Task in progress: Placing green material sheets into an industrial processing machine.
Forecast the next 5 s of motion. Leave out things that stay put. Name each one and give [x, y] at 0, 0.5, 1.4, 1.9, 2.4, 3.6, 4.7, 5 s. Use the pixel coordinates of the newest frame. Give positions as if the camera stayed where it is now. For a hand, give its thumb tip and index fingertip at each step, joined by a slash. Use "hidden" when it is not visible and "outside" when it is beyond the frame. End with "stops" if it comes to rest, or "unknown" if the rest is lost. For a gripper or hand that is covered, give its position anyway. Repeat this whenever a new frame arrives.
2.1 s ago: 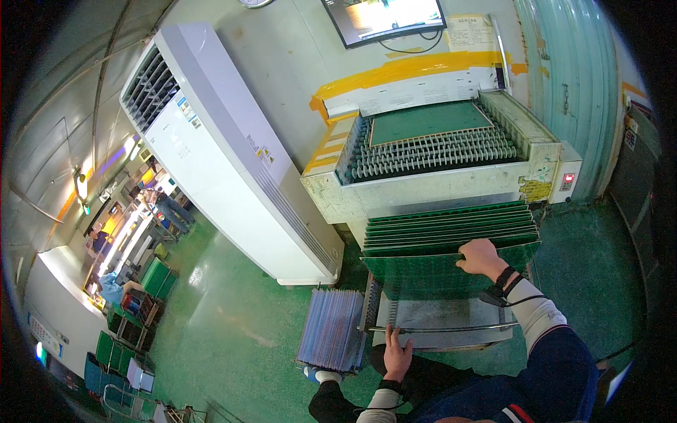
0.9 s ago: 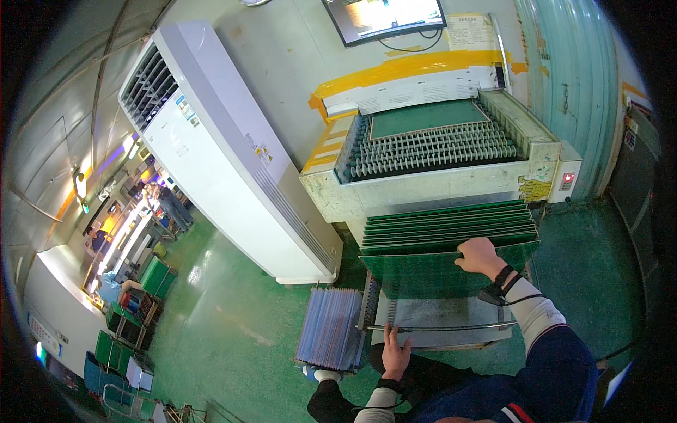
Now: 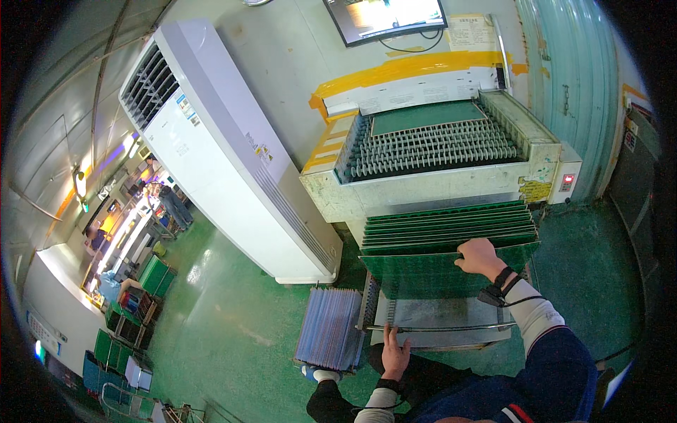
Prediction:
green circuit board sheet: [444, 273] [444, 273] [445, 273] [445, 272] [444, 273] [437, 144] [435, 139] [430, 131]
right hand: [456, 264]/[463, 257] [456, 265]/[463, 256] [456, 264]/[464, 257] [456, 264]/[463, 256] [456, 263]/[464, 256] [498, 154]/[492, 154] [435, 163]/[437, 172] [445, 168]/[449, 158]

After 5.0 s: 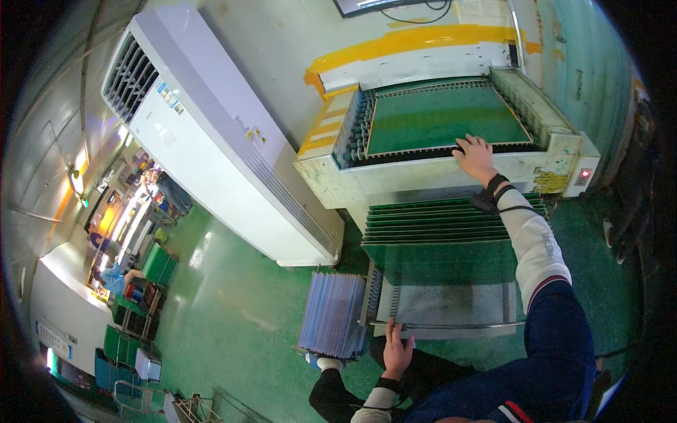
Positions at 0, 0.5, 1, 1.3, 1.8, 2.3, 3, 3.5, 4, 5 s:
left hand: [412, 337]/[399, 324] [412, 338]/[399, 326] [416, 336]/[402, 322] [415, 336]/[401, 322] [415, 335]/[401, 321] [417, 336]/[404, 322] [410, 332]/[396, 320] [408, 326]/[396, 319] [407, 323]/[402, 318] [410, 328]/[404, 317]
right hand: [455, 152]/[459, 141] [454, 149]/[457, 137] [456, 181]/[455, 168] [458, 248]/[455, 230] [463, 270]/[457, 254] [464, 252]/[468, 243] [455, 253]/[458, 248] [451, 253]/[458, 246] [452, 255]/[460, 251] [451, 252]/[459, 245]

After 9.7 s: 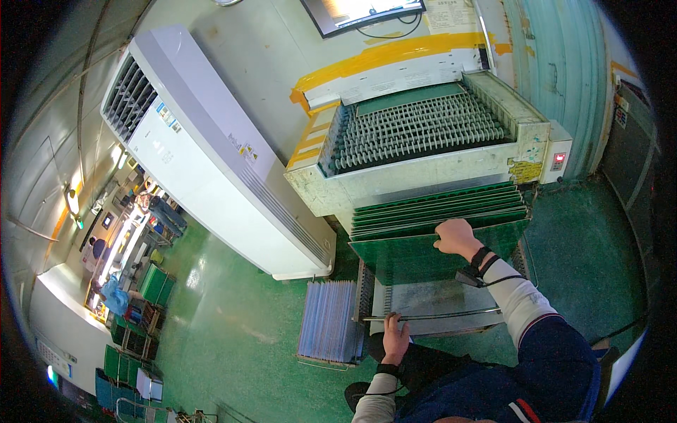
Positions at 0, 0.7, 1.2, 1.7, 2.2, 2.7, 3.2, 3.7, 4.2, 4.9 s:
green circuit board sheet: [436, 255] [436, 255] [436, 255] [436, 255] [436, 255] [436, 255] [435, 243] [412, 136] [418, 133] [420, 127]
right hand: [437, 246]/[443, 238] [437, 246]/[443, 239] [437, 245]/[443, 238] [438, 245]/[444, 238] [437, 245]/[444, 238] [436, 245]/[443, 238] [440, 223]/[444, 209] [474, 117]/[468, 119] [439, 148]/[438, 150] [421, 148]/[424, 157]

